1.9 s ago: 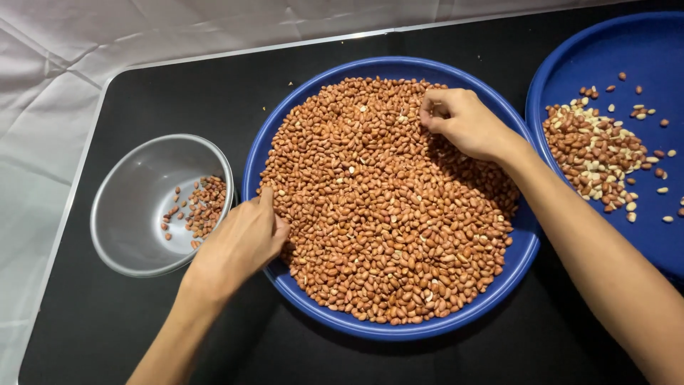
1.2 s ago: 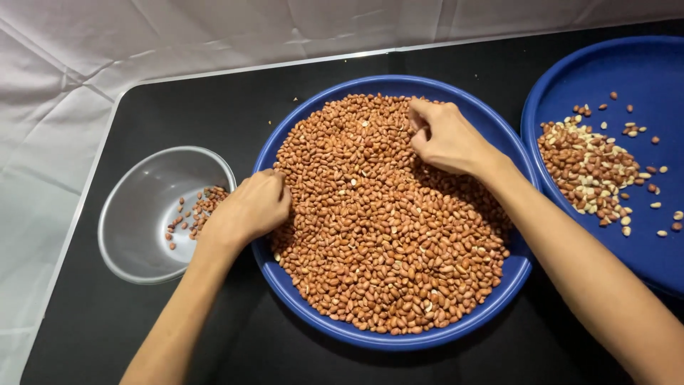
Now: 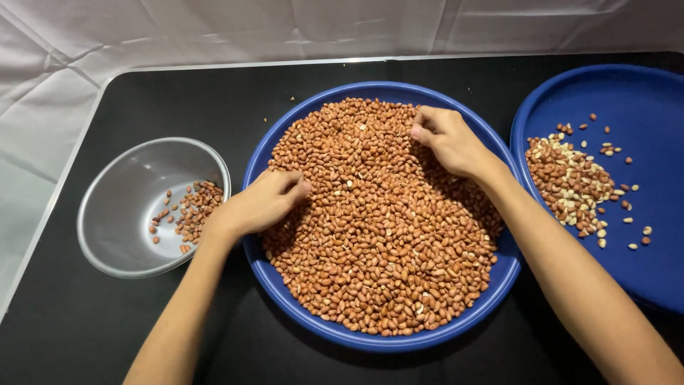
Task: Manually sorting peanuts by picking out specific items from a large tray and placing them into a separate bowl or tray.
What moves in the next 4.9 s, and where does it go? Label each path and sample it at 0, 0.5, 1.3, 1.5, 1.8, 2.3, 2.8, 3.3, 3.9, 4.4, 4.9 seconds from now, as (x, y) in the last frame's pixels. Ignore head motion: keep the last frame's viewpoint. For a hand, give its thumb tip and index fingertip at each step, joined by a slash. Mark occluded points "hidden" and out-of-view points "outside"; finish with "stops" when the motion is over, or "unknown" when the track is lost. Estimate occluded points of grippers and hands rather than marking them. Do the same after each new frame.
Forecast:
left hand: (308, 184)/(294, 206) (297, 174)/(293, 185) (318, 200)/(328, 184) (330, 205)/(339, 183) (339, 201)/(341, 184) (339, 196)/(333, 192) (337, 197)/(336, 188) (340, 195)/(341, 186) (361, 209)/(356, 210) (379, 224)/(373, 245) (383, 244)/(404, 223)
right hand: (411, 129)/(414, 135) (410, 143)/(404, 138) (411, 147)/(405, 143) (410, 145)/(407, 143) (421, 144)/(426, 147) (448, 181)/(449, 190) (441, 193)/(446, 202) (447, 187)/(448, 199) (422, 218)/(400, 206) (424, 220)/(417, 214) (427, 258)/(406, 246)

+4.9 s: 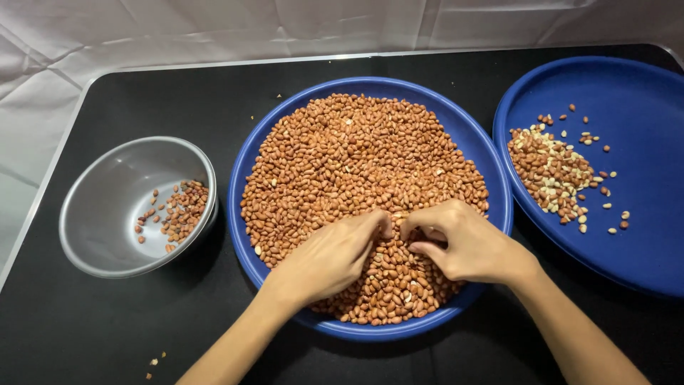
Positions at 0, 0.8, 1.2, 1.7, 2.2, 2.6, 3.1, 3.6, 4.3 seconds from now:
small handful of peanuts: hidden hidden hidden hidden hidden hidden hidden (450, 204) (438, 210)
left hand: (369, 235)/(390, 214) (400, 241)/(404, 228) (383, 248)/(400, 231) (378, 233)/(392, 226) (367, 223)/(377, 217) (359, 223)/(377, 215) (381, 228)/(389, 206) (366, 227)/(377, 202) (355, 222)/(374, 210)
right hand: (413, 248)/(393, 237) (419, 231)/(409, 226) (418, 218)/(417, 222) (424, 223)/(415, 229) (429, 235)/(424, 236) (424, 218)/(413, 227) (411, 229)/(394, 207) (461, 183)/(438, 191) (444, 207)/(421, 208)

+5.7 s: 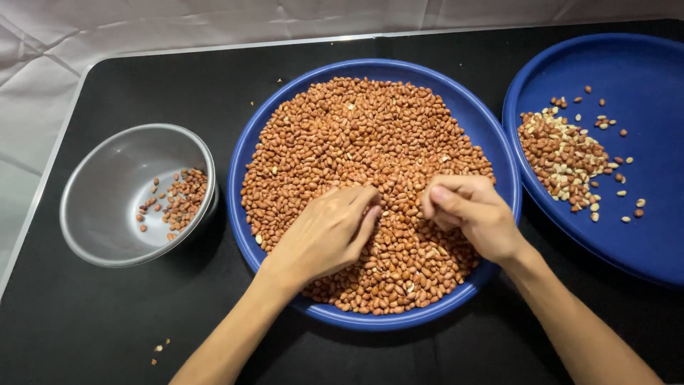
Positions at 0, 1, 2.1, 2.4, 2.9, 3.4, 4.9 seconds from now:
left hand: (377, 213)/(382, 203) (367, 229)/(354, 249) (365, 255)/(358, 255) (357, 247)/(352, 266) (369, 226)/(338, 291) (384, 239)/(362, 271) (383, 271)/(380, 264)
right hand: (435, 193)/(424, 214) (399, 275)/(410, 278) (437, 283)/(414, 272) (408, 274)/(415, 278) (437, 254)/(448, 265) (418, 241)/(452, 265) (550, 144)/(551, 166)

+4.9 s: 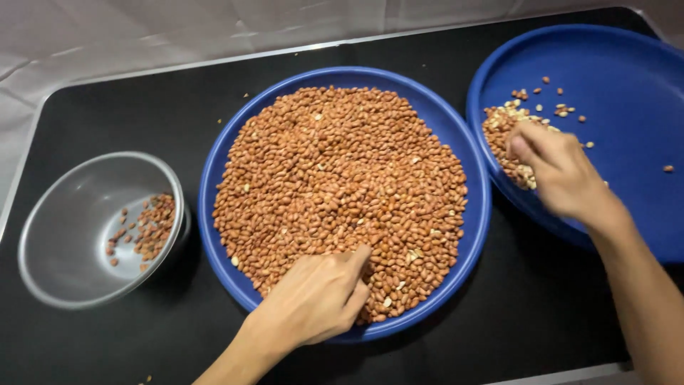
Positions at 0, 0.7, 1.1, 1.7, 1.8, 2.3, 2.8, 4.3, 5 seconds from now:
small handful of peanuts: (517, 148) (540, 127) hidden hidden hidden hidden hidden hidden hidden
small handful of peanuts: hidden hidden (399, 188) (553, 142) (554, 142) hidden hidden hidden hidden
large handful of red-skinned peanuts: hidden hidden hidden hidden hidden hidden hidden (333, 191) (358, 183)
left hand: (360, 280)/(357, 273) (307, 289)/(348, 264) (380, 205)/(390, 206) (548, 146)/(540, 149) (553, 138)/(542, 148) (509, 142)/(519, 129) (304, 163)/(315, 142) (312, 204)/(329, 164) (345, 178)/(362, 168)
right hand: (510, 139)/(514, 159) (549, 118)/(533, 105) (583, 125)/(579, 115) (585, 129)/(581, 119) (587, 132)/(582, 120) (561, 136)/(556, 126) (434, 200)/(412, 176) (381, 225)/(331, 217) (389, 150)/(362, 154)

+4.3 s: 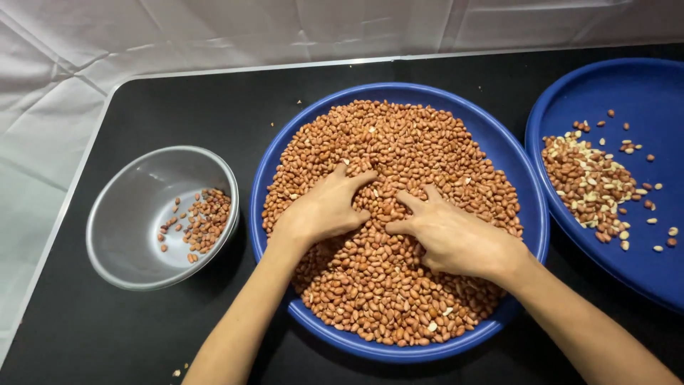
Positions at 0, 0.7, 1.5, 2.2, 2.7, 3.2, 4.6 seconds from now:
large handful of red-skinned peanuts: (383, 205) (418, 202) (408, 183) (420, 208) (423, 224) hidden hidden
left hand: (361, 217)/(380, 178) (416, 198)/(426, 188) (392, 166)/(372, 164) (393, 166)/(420, 189) (407, 204)/(420, 217) (392, 218)/(400, 222) (376, 263)/(405, 239)
right hand: (430, 246)/(377, 231) (449, 172)/(421, 172) (456, 185)/(416, 162) (476, 199)/(417, 191) (454, 208)/(419, 205) (446, 210)/(422, 198) (447, 235)/(426, 232)

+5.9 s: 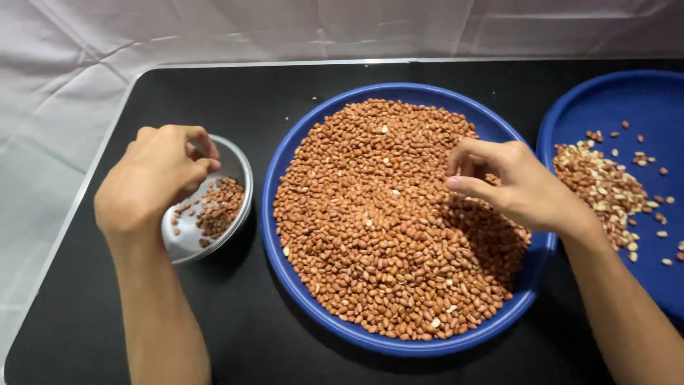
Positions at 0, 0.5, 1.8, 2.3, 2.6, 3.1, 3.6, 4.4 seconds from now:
left hand: (209, 167)/(213, 172) (348, 160)/(334, 133) (348, 168)/(362, 161) (346, 171)/(356, 160) (350, 167)/(360, 158) (354, 168)/(363, 164) (350, 176)/(368, 173) (401, 183)/(410, 181)
right hand: (445, 183)/(453, 185) (465, 162)/(463, 138) (473, 184)/(439, 159) (474, 183)/(438, 155) (473, 181)/(438, 156) (472, 183)/(439, 159) (473, 182)/(439, 159) (432, 181)/(433, 167)

